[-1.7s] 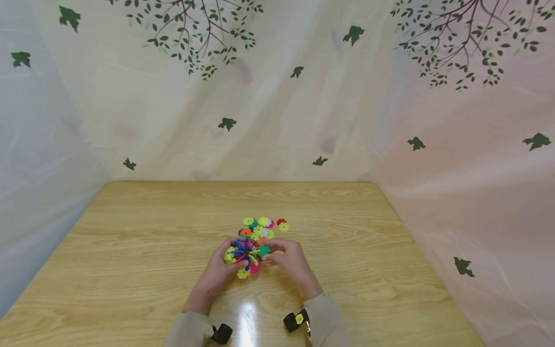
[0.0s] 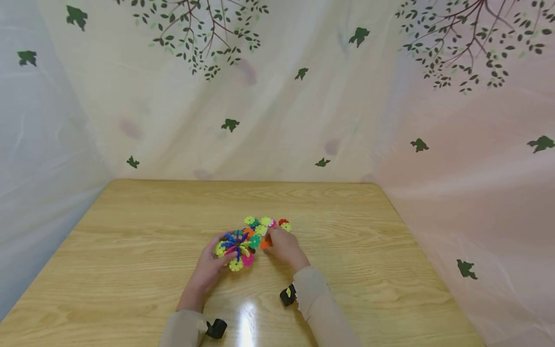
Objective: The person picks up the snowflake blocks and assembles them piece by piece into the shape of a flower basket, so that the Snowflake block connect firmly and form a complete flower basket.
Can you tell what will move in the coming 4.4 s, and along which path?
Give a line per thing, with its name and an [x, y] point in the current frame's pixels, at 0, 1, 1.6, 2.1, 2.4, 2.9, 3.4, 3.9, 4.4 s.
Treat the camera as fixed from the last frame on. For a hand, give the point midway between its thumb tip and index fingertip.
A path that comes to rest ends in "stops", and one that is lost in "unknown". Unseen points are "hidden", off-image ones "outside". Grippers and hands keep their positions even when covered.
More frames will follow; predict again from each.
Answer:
multicolored snowflake block basket: [237, 249] [247, 266] [250, 272] [250, 271] [250, 271] [249, 262] [246, 255] stops
orange snowflake block: [265, 243] [269, 251] [267, 256] [267, 258] [266, 259] [267, 256] [261, 260] stops
left hand: [237, 242] [248, 255] [251, 261] [251, 261] [252, 263] [244, 251] [236, 246] stops
right hand: [266, 246] [269, 251] [265, 258] [265, 259] [264, 259] [266, 257] [263, 260] [289, 228] [287, 230]

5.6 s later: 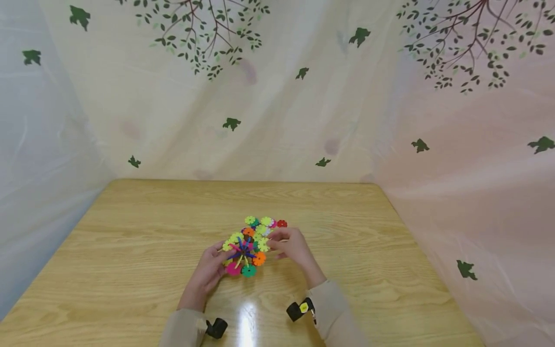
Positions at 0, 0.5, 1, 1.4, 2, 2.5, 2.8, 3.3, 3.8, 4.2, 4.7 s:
white snowflake block: [268, 231] [268, 231] [268, 231] [268, 231] [268, 231] [268, 231] [268, 231] [268, 231] [272, 229] [269, 235] [260, 242]
right hand: [268, 240] [267, 242] [266, 243] [264, 244] [263, 241] [271, 233] [272, 224] [268, 221] [274, 224] [274, 231] [264, 236]

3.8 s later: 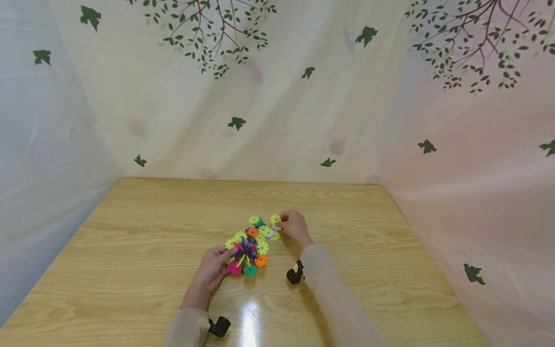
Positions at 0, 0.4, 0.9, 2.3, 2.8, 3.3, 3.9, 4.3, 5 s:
multicolored snowflake block basket: [246, 254] [247, 253] [249, 257] [248, 262] [249, 264] [250, 265] [248, 264] stops
orange snowflake block: [261, 260] [261, 260] [263, 266] [261, 271] [262, 277] [262, 280] [260, 276] [260, 272] [256, 266]
yellow snowflake block: [263, 248] [263, 248] [265, 253] [265, 259] [266, 264] [266, 267] [264, 263] [266, 260] [262, 256]
yellow snowflake block: [275, 220] [276, 223] [268, 229] [263, 232] [262, 239] [261, 241] [264, 238] [265, 233] [264, 231]
white snowflake block: [276, 227] [272, 234] [263, 240] [260, 246] [262, 251] [262, 253] [261, 251] [262, 249] [261, 244]
right hand: [277, 223] [278, 230] [268, 234] [268, 243] [265, 246] [265, 249] [265, 245] stops

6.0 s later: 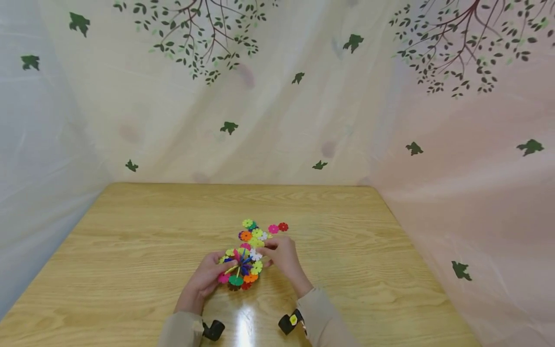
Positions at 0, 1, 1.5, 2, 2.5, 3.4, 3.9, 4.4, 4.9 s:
orange snowflake block: [251, 278] [251, 282] [252, 279] [253, 285] [254, 290] [250, 290] [249, 290] [248, 291] [252, 283]
yellow snowflake block: [257, 267] [257, 271] [259, 268] [261, 274] [262, 279] [260, 282] [258, 282] [258, 284] [261, 274]
yellow snowflake block: [257, 242] [256, 247] [261, 238] [257, 241] [258, 249] [255, 254] [255, 254] [254, 257] [254, 248]
white snowflake block: [256, 254] [256, 258] [258, 255] [261, 258] [263, 263] [264, 267] [264, 268] [263, 271] [263, 261]
right hand: [259, 250] [258, 251] [261, 247] [262, 249] [262, 253] [263, 260] [263, 261] [261, 264] [260, 255]

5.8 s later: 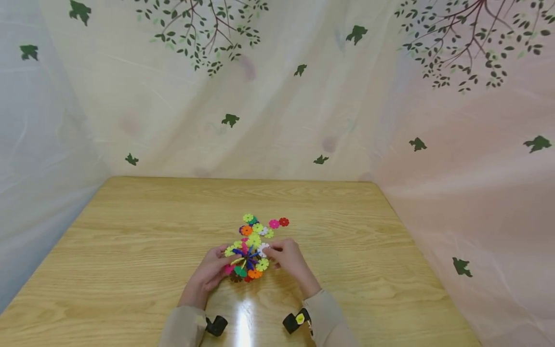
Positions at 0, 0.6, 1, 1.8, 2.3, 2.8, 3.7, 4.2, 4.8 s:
multicolored snowflake block basket: [247, 261] [246, 259] [246, 259] [247, 258] [247, 258] [247, 260] [248, 257] [252, 249] [253, 243]
orange snowflake block: [255, 274] [252, 269] [254, 271] [255, 272] [254, 273] [255, 275] [255, 271] [256, 264] [254, 256]
yellow snowflake block: [262, 264] [260, 260] [261, 261] [262, 263] [262, 263] [262, 266] [262, 261] [264, 256] [265, 251]
yellow snowflake block: [253, 241] [252, 238] [253, 239] [253, 239] [253, 239] [254, 241] [254, 238] [261, 233] [266, 230]
white snowflake block: [263, 250] [266, 246] [263, 248] [263, 248] [263, 249] [263, 250] [263, 248] [268, 244] [271, 241]
left hand: [243, 252] [240, 250] [241, 251] [242, 250] [244, 251] [244, 252] [242, 252] [239, 242] [248, 244]
right hand: [265, 253] [268, 247] [264, 250] [264, 251] [265, 254] [264, 255] [263, 250] [268, 246] [270, 243]

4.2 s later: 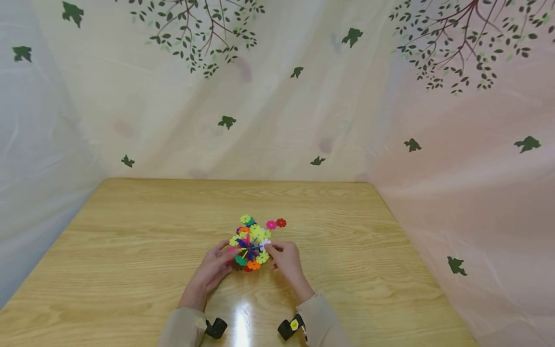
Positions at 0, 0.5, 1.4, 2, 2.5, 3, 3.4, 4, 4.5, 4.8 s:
multicolored snowflake block basket: [250, 251] [251, 244] [241, 244] [238, 249] stops
orange snowflake block: [253, 265] [252, 258] [231, 253] [223, 255] [223, 252] [221, 249] stops
yellow snowflake block: [262, 257] [262, 253] [243, 253] [237, 259] [235, 260] [232, 257] stops
yellow snowflake block: [258, 234] [263, 232] [257, 234] [255, 241] [256, 246] [256, 247] [257, 250] stops
white snowflake block: [265, 245] [268, 242] [254, 247] [250, 254] [249, 259] [246, 258] [245, 261] stops
right hand: [266, 247] [267, 244] [266, 240] [263, 233] [263, 235] [268, 236] [269, 238] [263, 244] [265, 240] [268, 239]

